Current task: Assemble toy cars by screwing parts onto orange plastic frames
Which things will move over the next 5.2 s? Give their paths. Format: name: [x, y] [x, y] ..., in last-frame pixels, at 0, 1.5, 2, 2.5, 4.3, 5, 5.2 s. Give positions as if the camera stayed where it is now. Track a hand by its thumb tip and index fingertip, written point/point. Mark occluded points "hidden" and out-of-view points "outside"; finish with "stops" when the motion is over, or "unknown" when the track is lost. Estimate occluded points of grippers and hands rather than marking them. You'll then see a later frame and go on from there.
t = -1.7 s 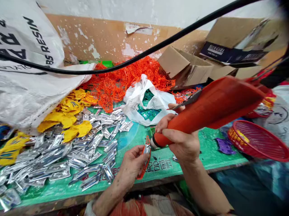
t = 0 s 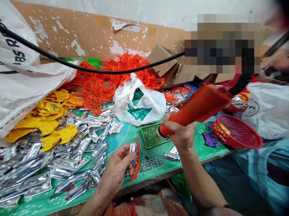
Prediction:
orange electric screwdriver: [196, 108] [205, 105] [196, 112] [192, 114] [215, 129] [199, 110] [198, 108]
orange car frame with teal window and chrome sides: [135, 158] [138, 158] [139, 162] [139, 164] [138, 171] [127, 162] [124, 162]
left hand: [138, 151]/[137, 149] [142, 151]/[137, 156] [141, 153]/[140, 156] [142, 152]/[141, 156] [140, 153]/[137, 161] [121, 151]/[123, 152] [119, 150]/[121, 150]
right hand: [166, 120]/[171, 120] [170, 121]/[175, 116] [151, 143]/[159, 116] [146, 144]/[152, 124] [153, 154]/[161, 131] [164, 128]/[171, 121] [165, 126]/[173, 118]

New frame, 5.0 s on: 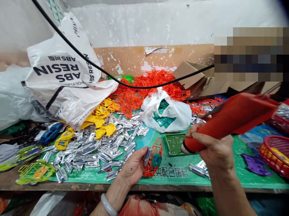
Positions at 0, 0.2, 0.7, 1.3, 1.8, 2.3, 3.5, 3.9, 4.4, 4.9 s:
orange electric screwdriver: [228, 120] [227, 118] [218, 112] [230, 92] [237, 87] stops
orange car frame with teal window and chrome sides: [154, 158] [151, 158] [136, 158] [135, 168] [120, 188] [111, 178] hidden [161, 153] [157, 145] [157, 147]
yellow car hood piece: hidden hidden hidden hidden hidden [139, 156] [164, 139] [170, 143] [176, 148] [178, 152]
left hand: [149, 148]/[150, 150] [147, 147]/[149, 148] [138, 145]/[137, 150] [128, 158]/[130, 155] [114, 173]/[116, 167] [117, 179]/[119, 175] [163, 155]/[169, 163] [163, 158]/[168, 150] [160, 159]/[172, 146] [167, 163]/[178, 149]
right hand: [191, 132]/[198, 128] [192, 131]/[200, 125] [191, 121]/[199, 118] [187, 121]/[212, 104] [111, 135]/[110, 130] [142, 158]/[141, 160] [162, 140]/[159, 132] [173, 140]/[165, 131] [181, 156]/[176, 133] [184, 166]/[180, 137]

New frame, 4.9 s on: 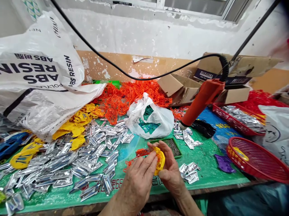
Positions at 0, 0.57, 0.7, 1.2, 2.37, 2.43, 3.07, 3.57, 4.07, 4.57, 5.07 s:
orange electric screwdriver: [202, 102] [202, 102] [202, 102] [202, 102] [204, 96] [205, 95] [182, 121] [180, 123] [181, 124] [182, 124] [202, 125]
orange car frame with teal window and chrome sides: [139, 156] [140, 156] [141, 156] [137, 191] [138, 185] [138, 185] [143, 182] [143, 183] [144, 183] [145, 183] [146, 186]
yellow car hood piece: [159, 160] [158, 160] [156, 158] [143, 165] [141, 158] [141, 158] [144, 158] [144, 159] [146, 159] [146, 159] [147, 161]
left hand: [148, 172]/[159, 156] [149, 174]/[159, 160] [149, 173]/[159, 161] [141, 157]/[144, 166] [142, 161]/[142, 163] [142, 161]/[143, 162] [146, 161]/[146, 164] [145, 162]/[145, 165] [146, 162]/[147, 166] [147, 163]/[147, 167] [148, 164]/[149, 168]
right hand: [163, 175]/[161, 144] [159, 178]/[158, 147] [154, 175]/[155, 148] [142, 158]/[138, 160] unknown

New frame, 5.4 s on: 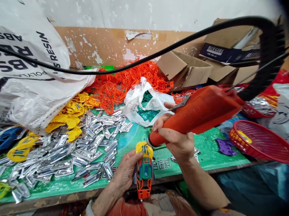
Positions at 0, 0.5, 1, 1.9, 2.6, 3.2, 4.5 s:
orange electric screwdriver: [196, 114] [191, 118] [189, 122] [190, 116] [185, 118] [205, 114] [192, 130]
orange car frame with teal window and chrome sides: [144, 173] [145, 173] [144, 175] [141, 167] [141, 167] [142, 169] [141, 172]
left hand: [146, 152]/[147, 154] [146, 153]/[148, 154] [145, 155]/[145, 159] [141, 150]/[143, 148] [141, 150]/[143, 149] [143, 152]/[145, 152] [142, 153]/[143, 154]
right hand: [160, 129]/[163, 114] [154, 131]/[164, 108] [153, 136]/[161, 115] [167, 124]/[174, 107] [164, 126]/[168, 120] [173, 127]/[178, 107] [155, 143]/[162, 121]

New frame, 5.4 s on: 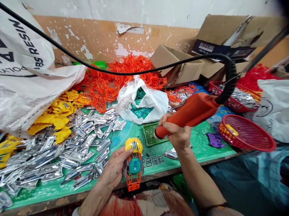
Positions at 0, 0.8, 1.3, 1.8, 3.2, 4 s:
orange electric screwdriver: [187, 114] [182, 116] [181, 115] [195, 116] [179, 128] [175, 130]
orange car frame with teal window and chrome sides: [134, 166] [136, 168] [134, 170] stops
yellow car hood piece: [134, 145] [137, 147] [138, 149] [138, 150] [135, 147] [134, 149]
right hand: [165, 122]/[171, 107] [159, 123]/[166, 113] [160, 121]/[165, 113] [161, 132]/[168, 106] [140, 142]/[149, 119] [141, 143]/[144, 127]

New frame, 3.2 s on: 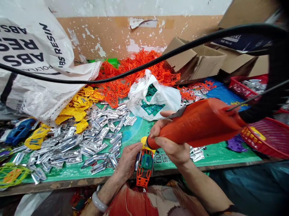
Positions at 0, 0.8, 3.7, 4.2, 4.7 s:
orange electric screwdriver: [196, 125] [189, 126] hidden [189, 106] [197, 106]
left hand: [145, 144]/[148, 146] [145, 145]/[148, 147] [24, 215]/[30, 210] [108, 110]/[108, 110] [102, 93]/[98, 91]
right hand: [153, 137]/[162, 115] [154, 138]/[158, 122] unknown

